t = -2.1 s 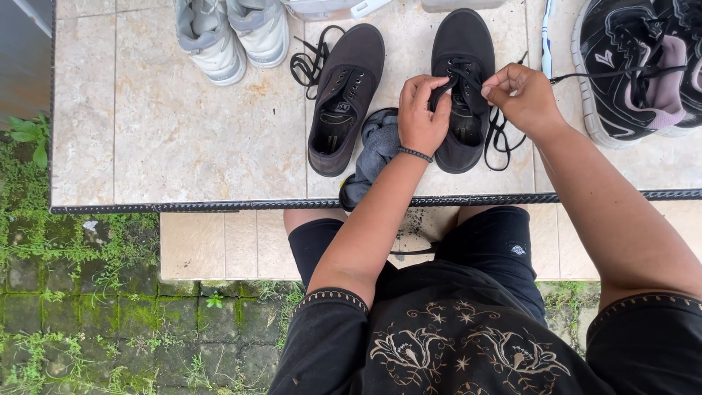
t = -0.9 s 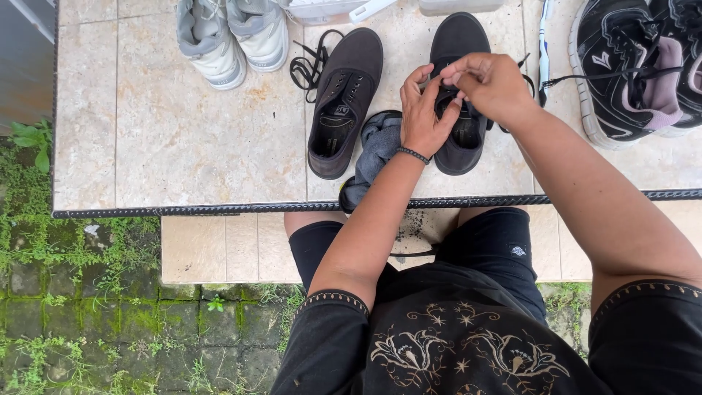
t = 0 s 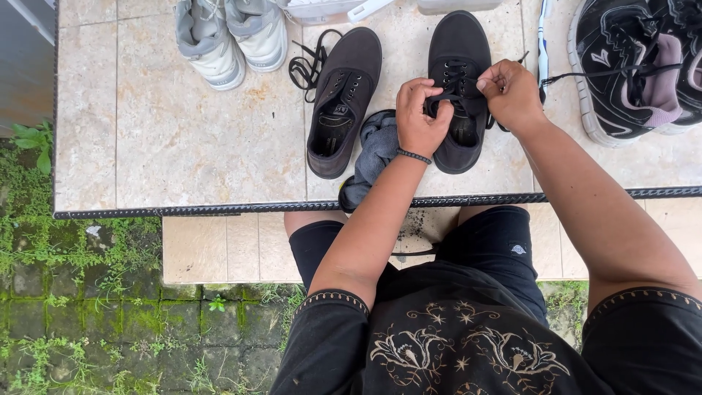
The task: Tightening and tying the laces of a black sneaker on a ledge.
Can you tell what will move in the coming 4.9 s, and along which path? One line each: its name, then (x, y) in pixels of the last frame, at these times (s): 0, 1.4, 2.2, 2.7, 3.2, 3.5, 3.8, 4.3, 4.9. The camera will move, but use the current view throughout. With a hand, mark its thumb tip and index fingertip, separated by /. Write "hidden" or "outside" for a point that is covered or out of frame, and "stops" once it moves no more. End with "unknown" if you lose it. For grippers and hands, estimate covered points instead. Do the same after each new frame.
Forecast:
black and pink running shoe: (682, 64) (682, 64) (682, 64) (682, 64) (682, 64) (682, 64) (682, 64) (697, 57) outside
right hand: (484, 82)/(482, 85) (477, 95)/(474, 96) (477, 96)/(473, 96) (474, 94)/(473, 96) (475, 93)/(476, 94) (473, 92)/(477, 92) (492, 94)/(496, 91) (701, 72)/outside outside

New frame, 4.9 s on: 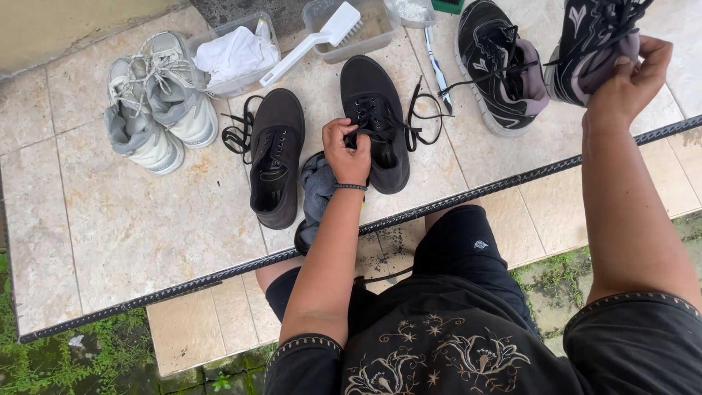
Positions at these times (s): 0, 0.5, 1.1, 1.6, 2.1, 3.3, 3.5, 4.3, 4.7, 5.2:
black and pink running shoe: (595, 46) (587, 39) (555, 46) (550, 52) (546, 53) (549, 50) (550, 50) (544, 50) (534, 42) (524, 34)
right hand: (629, 60)/(631, 54) (619, 56)/(631, 35) (589, 50)/(596, 38) (583, 51)/(590, 49) (580, 54)/(585, 52) (579, 58)/(589, 46) (580, 60)/(590, 44) (574, 50)/(583, 49) (569, 49)/(577, 46) (549, 63)/(558, 56)

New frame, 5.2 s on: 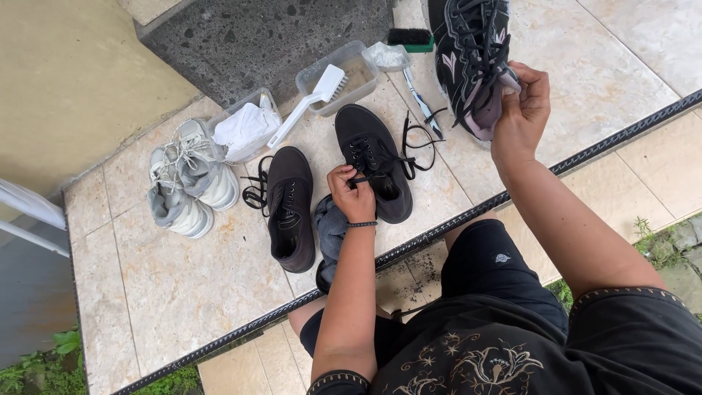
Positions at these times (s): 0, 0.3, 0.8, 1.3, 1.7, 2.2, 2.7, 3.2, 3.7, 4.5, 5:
black and pink running shoe: (476, 64) (471, 66) (472, 69) (473, 68) (477, 70) (481, 70) (556, 54) (522, 69) (513, 70) stops
left hand: (354, 177)/(355, 178) (354, 178)/(355, 179) (354, 178)/(355, 178) (354, 177)/(355, 178) (354, 177)/(355, 178) (355, 177)/(355, 178) (355, 176)/(356, 178) (357, 177)/(356, 177) (353, 171)/(356, 174) (359, 170)/(353, 161) (351, 168)/(349, 168)
right hand: (508, 81)/(514, 74) (503, 93)/(509, 76) (503, 95)/(509, 78) (506, 94)/(512, 78) (507, 93)/(513, 79) (510, 91)/(517, 77) (588, 58)/(593, 43) (557, 70)/(553, 61) (408, 147)/(401, 139) (395, 142)/(381, 136) (370, 132)/(373, 131)

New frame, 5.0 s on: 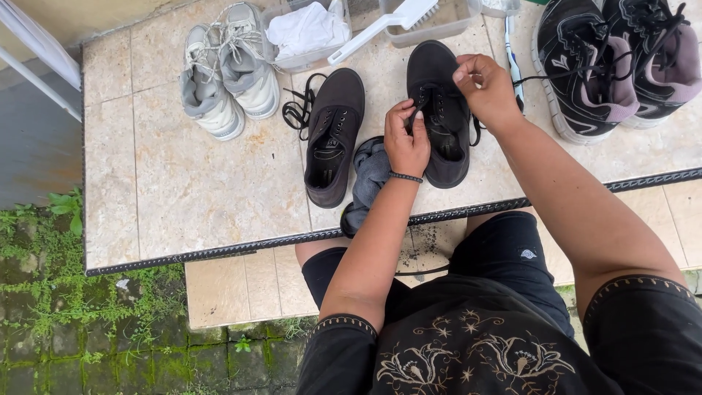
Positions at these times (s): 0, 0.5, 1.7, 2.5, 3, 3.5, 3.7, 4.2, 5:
black shoelace: (443, 106) (443, 105) (438, 96) stops
left hand: (417, 115)/(414, 114) (414, 115)/(412, 112) (407, 116)/(406, 112) (411, 123)/(413, 114) stops
right hand: (452, 80)/(456, 79) (440, 66)/(434, 71) (451, 99)/(453, 87) (441, 93)/(439, 84) (445, 85)/(437, 81) (443, 81)/(442, 83) (444, 90)/(439, 82) (448, 83)/(443, 80) (444, 86)/(447, 84)

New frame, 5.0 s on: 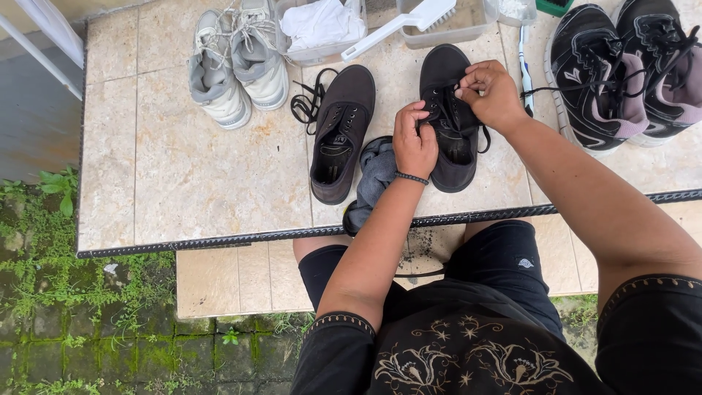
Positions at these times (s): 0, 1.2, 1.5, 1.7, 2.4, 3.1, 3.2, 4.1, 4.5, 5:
black shoelace: (451, 94) (462, 86) (459, 89) (466, 87) (456, 85) (457, 92) (455, 97) (448, 96) (453, 84) (455, 86)
right hand: (457, 90)/(460, 88) (473, 67)/(484, 72) (464, 82)/(472, 81) (492, 54)/(497, 61) (470, 80)/(465, 82) (481, 77)/(476, 74) (460, 94)/(463, 88) (459, 91)/(457, 84) (481, 75)/(483, 70) (481, 73)/(482, 74)

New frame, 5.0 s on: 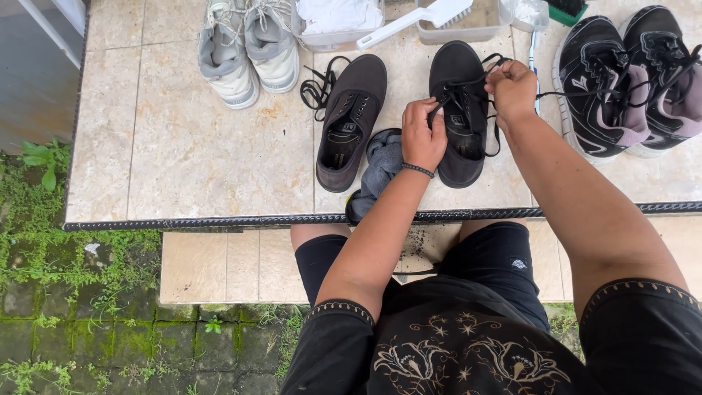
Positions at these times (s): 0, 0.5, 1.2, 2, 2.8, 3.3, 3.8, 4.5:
black shoelace: (467, 87) (461, 92) (456, 96) (459, 92) (464, 88) stops
right hand: (492, 76)/(494, 77) (465, 86)/(472, 86) (456, 113)/(461, 99) (470, 96)/(469, 99) (480, 86)/(472, 77) (496, 78)/(497, 75) (476, 92)/(472, 84) (481, 89)/(479, 82)

